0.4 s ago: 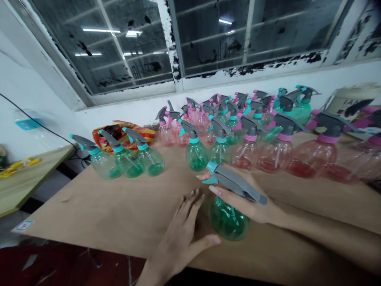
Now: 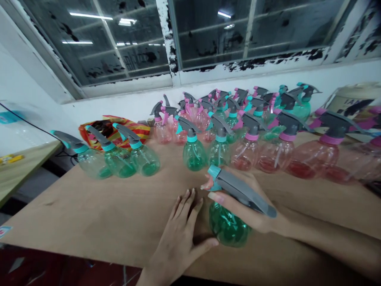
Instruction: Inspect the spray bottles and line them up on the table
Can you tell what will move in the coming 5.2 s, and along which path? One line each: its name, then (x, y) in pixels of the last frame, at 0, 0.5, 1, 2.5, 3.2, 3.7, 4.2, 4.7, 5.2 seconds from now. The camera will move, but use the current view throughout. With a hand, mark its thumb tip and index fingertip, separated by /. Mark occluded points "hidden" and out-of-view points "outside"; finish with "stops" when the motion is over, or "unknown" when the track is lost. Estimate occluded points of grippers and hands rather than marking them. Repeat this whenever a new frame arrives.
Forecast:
green spray bottle: (230, 210) (224, 203) (220, 203) (219, 204) (224, 202) (223, 199) stops
right hand: (211, 197)/(210, 193) (213, 196)/(204, 183) (214, 196)/(202, 181) (214, 195)/(201, 180) (211, 192)/(206, 181) (212, 187)/(211, 185) (211, 184)/(210, 187) (210, 185)/(204, 173) (210, 183)/(203, 169)

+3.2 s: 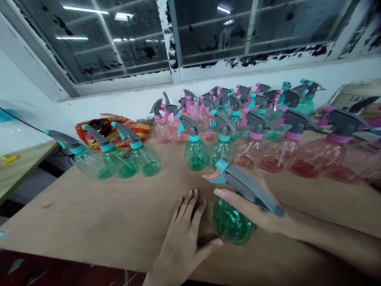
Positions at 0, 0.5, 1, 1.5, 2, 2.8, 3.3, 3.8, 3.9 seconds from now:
green spray bottle: (235, 207) (233, 204) (233, 204) (234, 202) (233, 201) (226, 210) (198, 224) (172, 214) (167, 210)
left hand: (218, 241)/(206, 200) (218, 241)/(207, 200) (217, 241)/(206, 200) (217, 240)/(206, 199) (218, 241)/(208, 198) (220, 243)/(204, 196) (203, 254)/(186, 213) (172, 242)/(162, 206) (169, 238)/(158, 202)
right hand: (218, 194)/(212, 183) (218, 189)/(217, 186) (217, 186)/(216, 189) (217, 187)/(209, 175) (216, 185)/(208, 170) (204, 189)/(207, 190) (169, 232)/(162, 191) (163, 231)/(173, 199) (162, 218)/(173, 190)

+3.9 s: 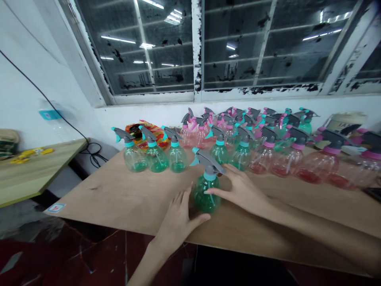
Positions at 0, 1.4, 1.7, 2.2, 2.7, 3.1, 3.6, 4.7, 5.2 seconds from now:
green spray bottle: (208, 187) (197, 152) stops
green spray bottle: (220, 152) (220, 152) (218, 152) (218, 160) (238, 191) (262, 195) hidden (255, 174) (256, 175)
left hand: (206, 212)/(195, 185) (194, 215)/(192, 195) (194, 215)/(192, 193) (208, 204)/(209, 189) (243, 206)/(228, 179) (268, 219)/(250, 188) (255, 222)/(239, 181) (247, 218)/(236, 187) (247, 217)/(235, 188)
right hand: (207, 190)/(210, 174) (218, 152)/(221, 148) (218, 150)/(225, 142) (214, 159)/(226, 152) (238, 195)/(243, 175) (260, 180)/(249, 157) unknown

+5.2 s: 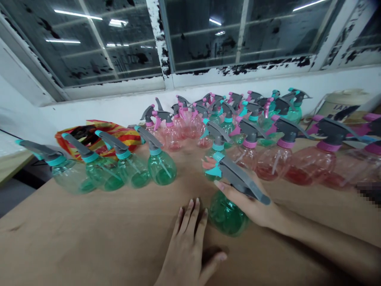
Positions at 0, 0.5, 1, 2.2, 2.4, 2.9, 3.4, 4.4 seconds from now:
right hand: (218, 185)/(208, 172) (214, 185)/(210, 183) (216, 185)/(206, 176) (214, 186)/(211, 181) (214, 186)/(209, 174) (216, 186)/(209, 174) (214, 188)/(216, 191) (216, 191)/(205, 178)

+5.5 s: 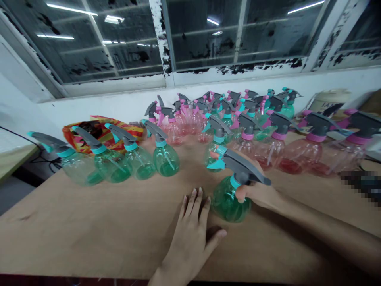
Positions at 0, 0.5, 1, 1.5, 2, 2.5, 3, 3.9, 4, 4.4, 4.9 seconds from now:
green spray bottle: (232, 191) (234, 192) (203, 173) (192, 158) (191, 154) stops
green spray bottle: (217, 145) (217, 145) (217, 145) (217, 145) (217, 145) (217, 151) (219, 168) (280, 215) (280, 214) (261, 188) (248, 182)
left hand: (223, 232)/(210, 199) (221, 231)/(210, 201) (195, 241)/(190, 209) (186, 238)/(181, 208) (184, 236)/(182, 206) (184, 233)/(184, 204) (211, 217)/(205, 192) (290, 255)/(255, 189) (288, 256)/(254, 186) (231, 237)/(219, 193) (228, 232)/(220, 196)
right hand: (220, 194)/(216, 152) (236, 205)/(239, 179) (197, 182)/(207, 163) (184, 160)/(195, 146) (189, 162)/(199, 140) (219, 152)/(228, 140) (215, 164)/(226, 150) (266, 194)/(253, 177) (263, 191)/(252, 177) (246, 168)/(236, 162) (234, 164)/(234, 170)

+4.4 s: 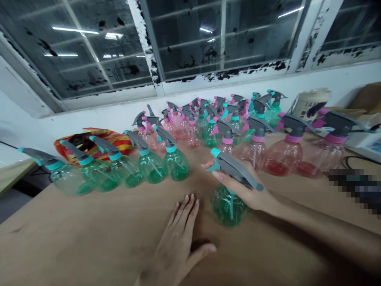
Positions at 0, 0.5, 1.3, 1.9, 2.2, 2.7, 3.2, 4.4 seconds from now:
green spray bottle: (230, 195) (219, 190) (218, 192) stops
left hand: (211, 245)/(199, 201) (210, 240)/(201, 203) stops
right hand: (216, 176)/(208, 170) (205, 172)/(207, 177) unknown

